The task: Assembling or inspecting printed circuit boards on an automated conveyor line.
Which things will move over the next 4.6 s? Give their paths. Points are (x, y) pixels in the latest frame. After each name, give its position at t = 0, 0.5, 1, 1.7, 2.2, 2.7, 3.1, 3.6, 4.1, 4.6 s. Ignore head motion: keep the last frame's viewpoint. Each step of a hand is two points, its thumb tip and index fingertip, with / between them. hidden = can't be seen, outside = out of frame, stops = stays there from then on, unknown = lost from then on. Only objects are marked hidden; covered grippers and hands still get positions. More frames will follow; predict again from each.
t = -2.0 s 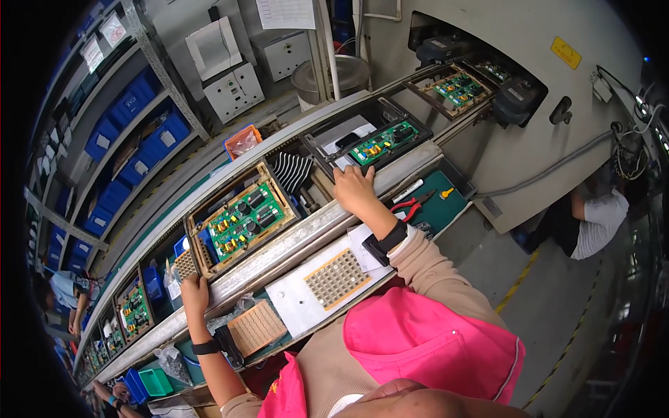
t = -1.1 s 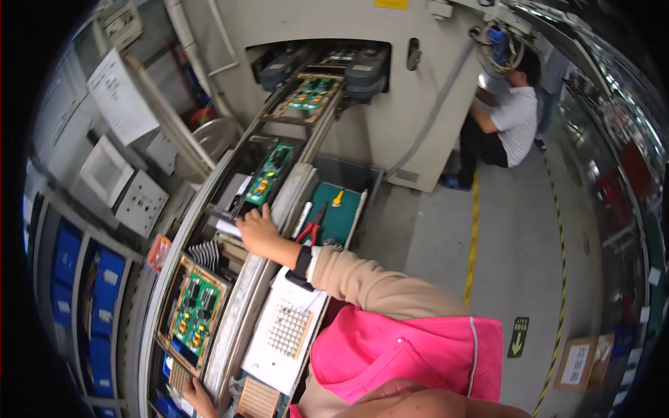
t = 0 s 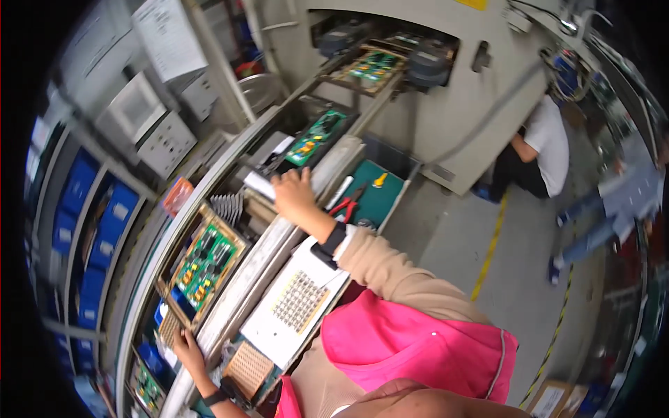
tan carrier frame with green circuit boards: (203, 265) (206, 266) (209, 265) (208, 266) (207, 266) (204, 266) (197, 275) (198, 273) (201, 267) (222, 237)
left hand: (186, 331)/(180, 326) (188, 332)/(181, 327) (190, 332)/(183, 327) (190, 332)/(183, 328) (191, 330)/(184, 326) (196, 326)/(188, 324) (194, 330)/(184, 325) (203, 332)/(193, 329) (210, 334)/(201, 331) (226, 322)/(215, 312)
right hand: (278, 199)/(278, 181) (283, 191)/(279, 180) (285, 189)/(283, 182) (294, 171)/(292, 164) (296, 164)/(297, 159) (291, 164)/(286, 149) (270, 210)/(264, 193) (262, 248)/(253, 236) (256, 239)/(257, 236) (277, 207)/(278, 207)

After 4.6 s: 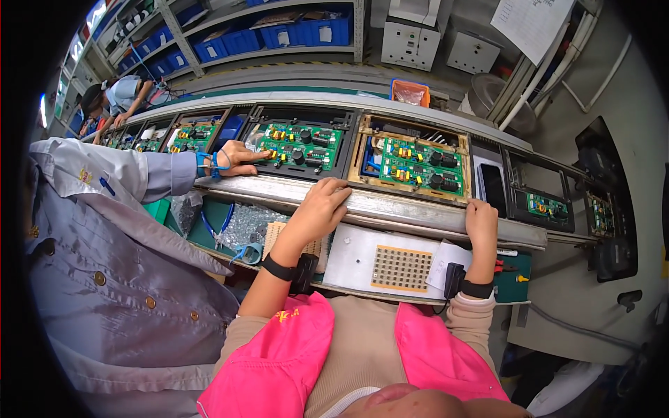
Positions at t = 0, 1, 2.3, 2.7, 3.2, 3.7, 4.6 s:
tan carrier frame with green circuit boards: (414, 160) (417, 160) (425, 162) stops
left hand: (344, 206)/(349, 190) (342, 203)/(346, 183) (347, 199)/(356, 182) (351, 199)/(357, 182) (332, 197)/(337, 182) (229, 160)/(226, 155) (230, 158)/(227, 153)
right hand: (473, 204)/(470, 204) (473, 203)/(467, 206) (466, 169)/(462, 159) (469, 168)/(464, 159) (450, 209)/(448, 196) (447, 214)/(448, 202) (499, 203)/(498, 196)

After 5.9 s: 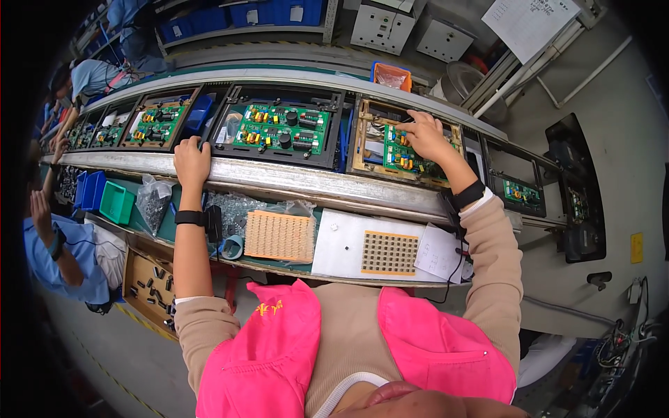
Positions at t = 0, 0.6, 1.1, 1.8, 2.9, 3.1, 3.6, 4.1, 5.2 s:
black carrier frame with one narrow circuit board: (515, 183) (515, 183) (515, 183) (515, 183) (536, 186) (544, 189) (551, 199) stops
right hand: (408, 136)/(396, 130) (403, 132)/(391, 126) (399, 138)/(390, 134) (403, 157)/(391, 155) (502, 187)/(502, 185) (512, 190)/(512, 188) (515, 194)/(516, 186) (499, 280)/(494, 273) (429, 331)/(455, 314)

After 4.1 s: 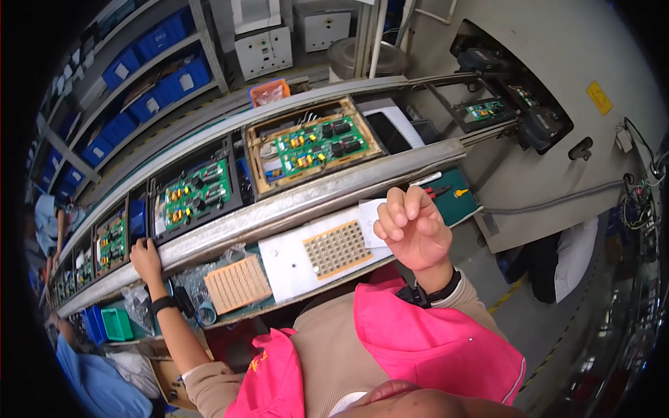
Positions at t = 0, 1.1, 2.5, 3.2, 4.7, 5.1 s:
right hand: (424, 222)/(416, 218) (378, 311)/(392, 283) (367, 301)/(372, 271) (357, 290)/(353, 268) (364, 245)/(359, 238) (358, 248)/(353, 239)

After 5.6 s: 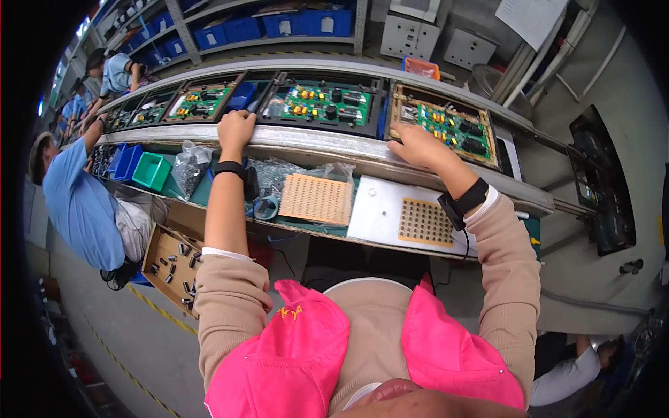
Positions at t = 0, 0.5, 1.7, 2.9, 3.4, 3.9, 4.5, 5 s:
tan carrier frame with green circuit boards: (445, 125) (450, 129) (502, 147) (516, 155) (522, 155) (539, 162) (552, 167) (551, 167)
black carrier frame with two green circuit boards: (322, 102) (321, 103) (321, 106) (302, 103) (302, 103) (319, 104) (362, 113) (385, 116)
brown carrier frame with green circuit boards: (203, 100) (203, 100) (212, 98) (216, 96) (214, 99) (227, 97) (254, 99) (272, 97)
left hand: (252, 115)/(247, 118) (253, 117)/(246, 118) (251, 110)/(237, 115) (235, 113)/(231, 114) (234, 115)/(230, 117) (251, 118)/(248, 117) (287, 121)/(284, 120) (310, 124)/(307, 122)
right hand: (393, 143)/(398, 134) (398, 142)/(409, 134) (467, 163)/(475, 154) (462, 156)/(465, 155) (470, 161)/(470, 154) (499, 168)/(500, 160) (518, 173)/(521, 166) (518, 173)/(520, 168)

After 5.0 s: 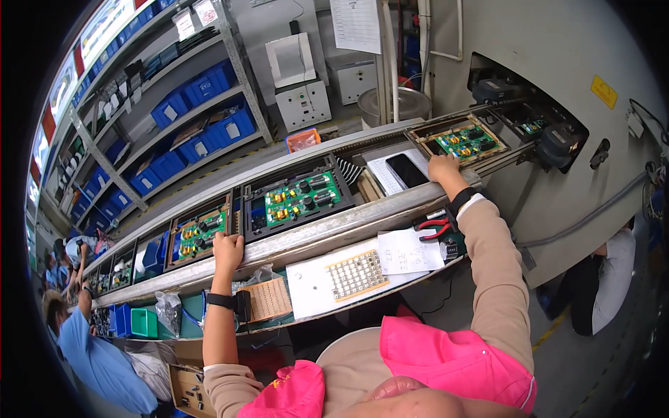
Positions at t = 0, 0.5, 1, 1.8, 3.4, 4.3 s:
tan carrier frame with green circuit boards: (459, 141) (454, 142) (430, 150) stops
black carrier frame with two green circuit boards: (297, 198) (311, 193) (325, 189) (310, 195) stops
brown carrier frame with green circuit boards: (202, 231) (210, 231) (220, 228) (232, 226) stops
left hand: (240, 239)/(238, 238) (255, 234)/(253, 235) (276, 228)/(271, 230) (198, 248)/(199, 245) (207, 251)/(214, 245) (211, 243)/(217, 234)
right hand: (434, 170)/(434, 163) (430, 167)/(432, 163) (384, 189)/(384, 169) (345, 241)/(342, 227) (318, 241)/(312, 236) (318, 241)/(311, 236)

